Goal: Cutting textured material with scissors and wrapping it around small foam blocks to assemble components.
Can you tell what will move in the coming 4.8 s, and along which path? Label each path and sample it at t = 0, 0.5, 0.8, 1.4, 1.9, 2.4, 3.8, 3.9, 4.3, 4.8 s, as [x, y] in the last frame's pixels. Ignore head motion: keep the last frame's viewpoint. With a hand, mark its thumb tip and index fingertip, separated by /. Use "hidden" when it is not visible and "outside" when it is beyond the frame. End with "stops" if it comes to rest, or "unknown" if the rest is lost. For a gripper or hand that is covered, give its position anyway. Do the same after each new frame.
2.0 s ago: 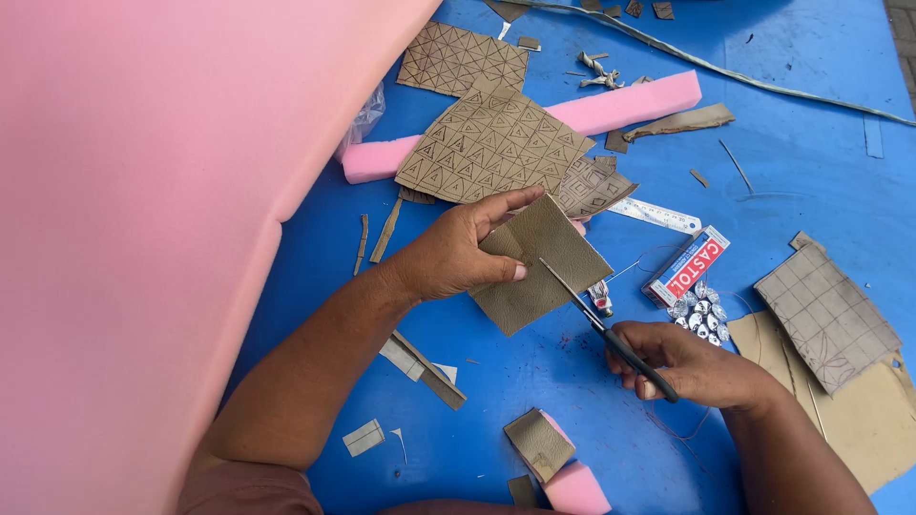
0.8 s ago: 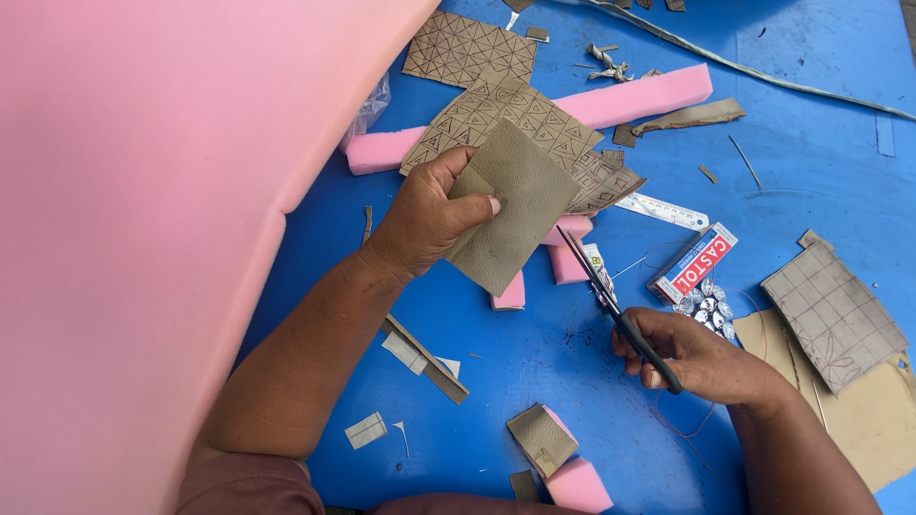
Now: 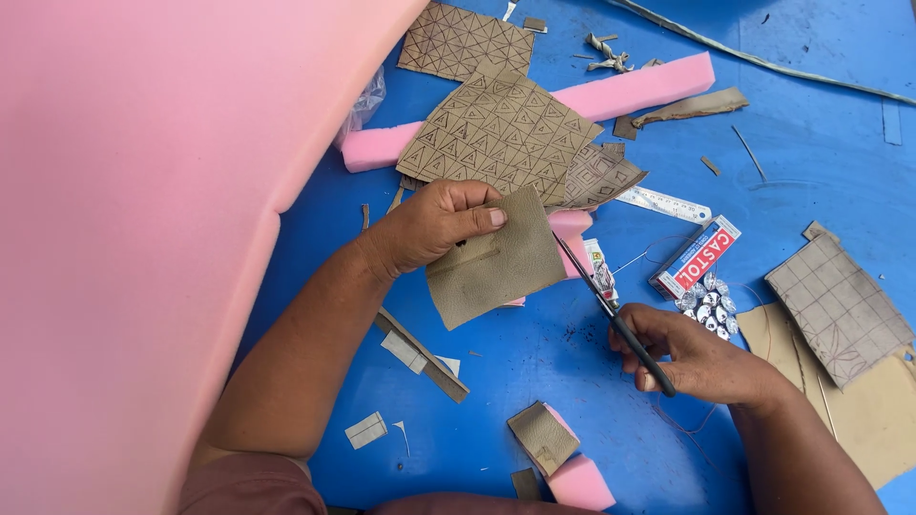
olive-tan textured leather piece: [497, 259] [529, 244] [535, 252] [545, 255] [485, 268] [481, 281] [486, 301] [485, 301] [487, 298] [497, 291]
left hand: [502, 218]/[513, 225] [515, 199]/[513, 221] [527, 210]/[527, 220] [538, 273]/[557, 181] [502, 251]/[498, 255] [496, 258]/[496, 270] [497, 265]/[463, 275] [497, 265]/[463, 275] [495, 258]/[465, 273] [494, 262]/[474, 283]
right hand: [633, 386]/[615, 355] [636, 387]/[613, 358] [632, 388]/[616, 366] [661, 397]/[613, 381] [636, 384]/[617, 361] [631, 372]/[619, 354] [627, 361]/[613, 350] [627, 362]/[614, 351] [629, 365]/[616, 352] [635, 373]/[614, 354]

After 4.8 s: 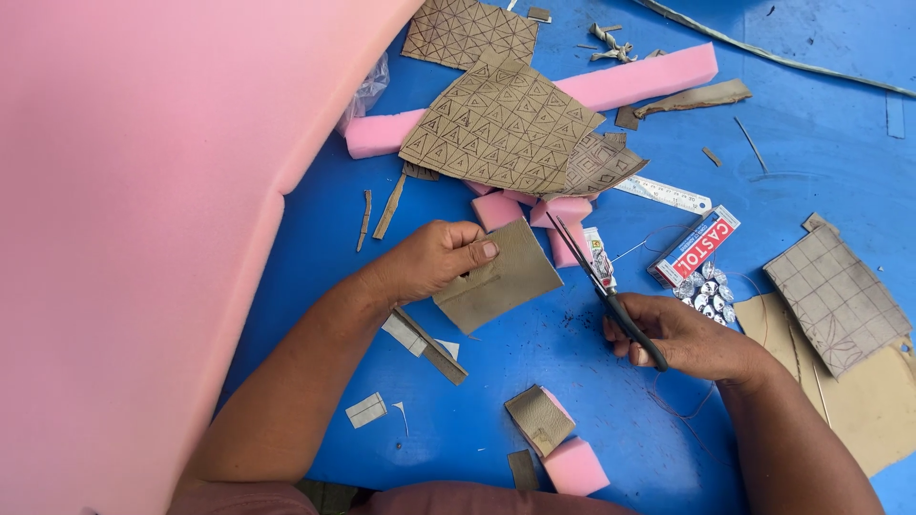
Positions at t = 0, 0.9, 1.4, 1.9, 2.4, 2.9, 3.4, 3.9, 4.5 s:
black-handled scissors: [610, 296] [603, 325] [614, 313] [594, 321] [589, 334] [576, 320] [571, 324] stops
olive-tan textured leather piece: [498, 276] [498, 243] [510, 263] [535, 315] [498, 207] [510, 236] [516, 242] [520, 237] [522, 252]
left hand: [495, 248]/[475, 268] [475, 216]/[469, 240] [498, 260]/[498, 245] [525, 240]/[529, 258] [491, 226]/[487, 189] [513, 254]/[508, 210] [526, 272]/[520, 233] [528, 275]/[522, 237] [533, 279]/[529, 241]
right hand: [631, 359]/[612, 341] [630, 392]/[622, 364] [636, 378]/[624, 353] [612, 384]/[639, 349] [610, 401]/[600, 372] [588, 379]/[585, 365] [587, 390]/[580, 373] [574, 385]/[584, 372] [592, 393]/[570, 370]

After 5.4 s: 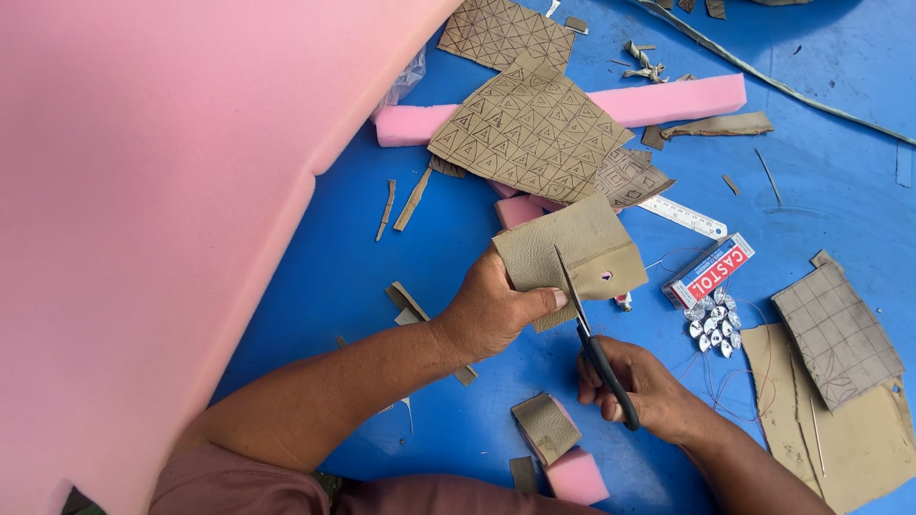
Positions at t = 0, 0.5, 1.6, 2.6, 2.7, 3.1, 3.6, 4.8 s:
olive-tan textured leather piece: [567, 257] [552, 246] [557, 252] [548, 258] [556, 260] [558, 267] [560, 268] [549, 263]
left hand: [565, 293]/[573, 256] [555, 277]/[534, 234] [558, 280]/[540, 237] [558, 282]/[543, 226] [560, 285]/[543, 227] [565, 291]/[551, 229] [566, 296]/[558, 222] [555, 279]/[542, 228]
right hand: [605, 410]/[589, 385] [590, 395]/[588, 381] [608, 416]/[603, 396] [597, 406]/[588, 392] [623, 409]/[574, 379] [608, 413]/[594, 390] [596, 412]/[586, 392] [594, 397]/[586, 390]

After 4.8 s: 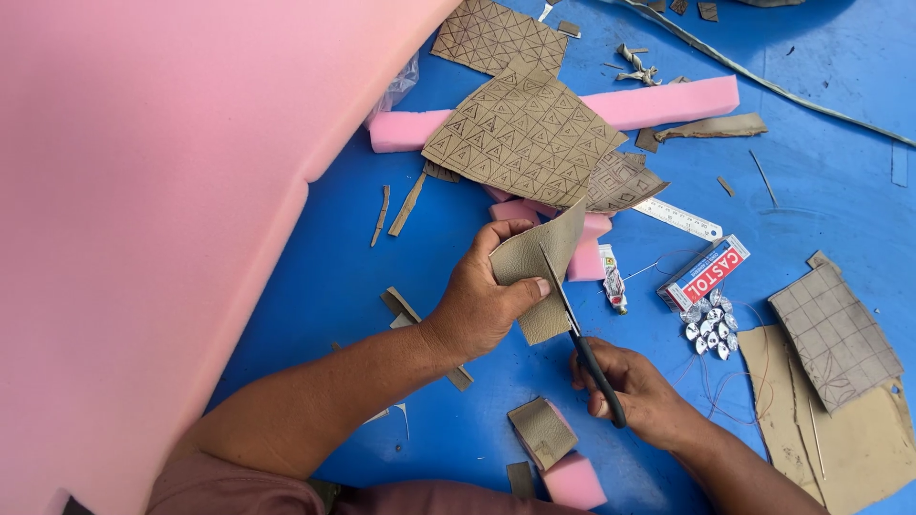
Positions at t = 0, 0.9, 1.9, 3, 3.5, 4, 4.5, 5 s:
black-handled scissors: [578, 338] [591, 350] [580, 351] [579, 347] [581, 358] [577, 354] [579, 347] [589, 334]
olive-tan textured leather piece: [540, 267] [547, 281] [542, 289] [546, 288] [551, 301] [547, 305] [547, 301] [562, 294]
left hand: [546, 283]/[532, 233] [559, 301]/[535, 242] [560, 310]/[559, 309] [551, 296]/[530, 311] [557, 309]/[542, 329] [554, 313]/[532, 324] [554, 297]/[547, 314] [565, 306]/[556, 311]
right hand: [587, 401]/[580, 394] [617, 426]/[611, 407] [601, 425]/[593, 405] [591, 416]/[586, 403] [593, 422]/[583, 409] [581, 421]/[586, 417] [585, 414]/[580, 398] [582, 390]/[589, 391]

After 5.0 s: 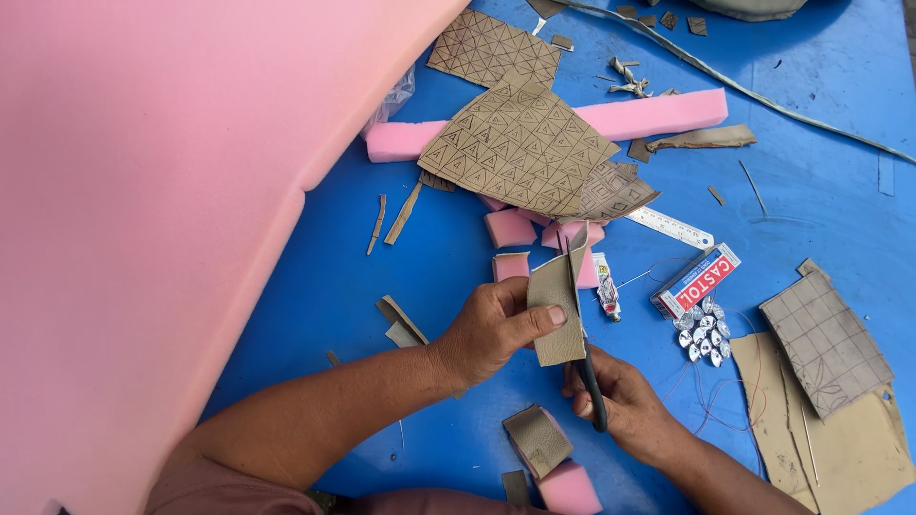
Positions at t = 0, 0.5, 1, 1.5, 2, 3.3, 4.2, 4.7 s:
black-handled scissors: [584, 342] [576, 345] [584, 359] [589, 358] [586, 363] [571, 352] [576, 349] [588, 346]
olive-tan textured leather piece: [557, 302] [527, 274] [510, 251] [517, 255] [519, 252] [542, 303] [532, 270] [544, 280]
left hand: [560, 314]/[552, 318] [528, 277]/[545, 265] [524, 265]/[524, 257] [515, 263]/[531, 265] [523, 264]/[535, 253] [548, 308]/[546, 320] [538, 279]/[544, 278] [545, 294]/[551, 296]
right hand: [577, 397]/[584, 398] [599, 416]/[579, 410] [607, 430]/[584, 419] [625, 434]/[598, 422] [617, 438]/[591, 423] [589, 420]/[585, 409] [598, 414]/[578, 402] [601, 411]/[601, 399]

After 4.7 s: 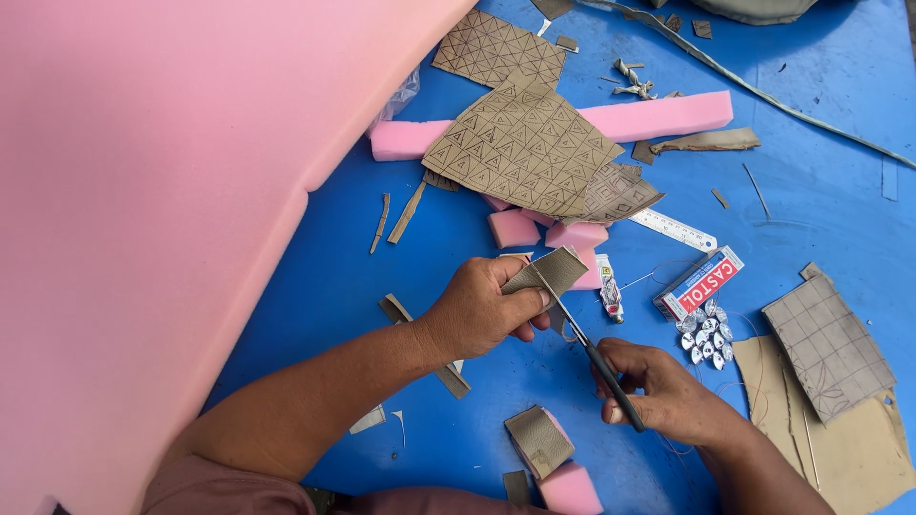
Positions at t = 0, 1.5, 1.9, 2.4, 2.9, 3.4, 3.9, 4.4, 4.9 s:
black-handled scissors: [590, 346] [602, 366] [615, 368] [609, 370] [599, 362] [580, 356] [586, 352] [600, 364] [604, 383]
olive-tan textured leather piece: [547, 279] [549, 341] [560, 363] [553, 356] [551, 349] [542, 329] [543, 329] [556, 356] [563, 388]
left hand: [547, 294]/[554, 295] [551, 332]/[543, 311] [559, 332]/[570, 318] [531, 289]/[578, 313] [526, 277]/[553, 295] [539, 281]/[554, 282] [548, 285]/[557, 290] [560, 305]/[572, 309] [580, 328]/[573, 346]
right hand: [602, 411]/[602, 399] [663, 426]/[637, 433] [682, 423]/[639, 437] [675, 437]/[612, 442] [637, 433]/[588, 426] [595, 413]/[575, 420] [620, 416]/[588, 416] [649, 432]/[590, 439] [645, 459]/[585, 442]

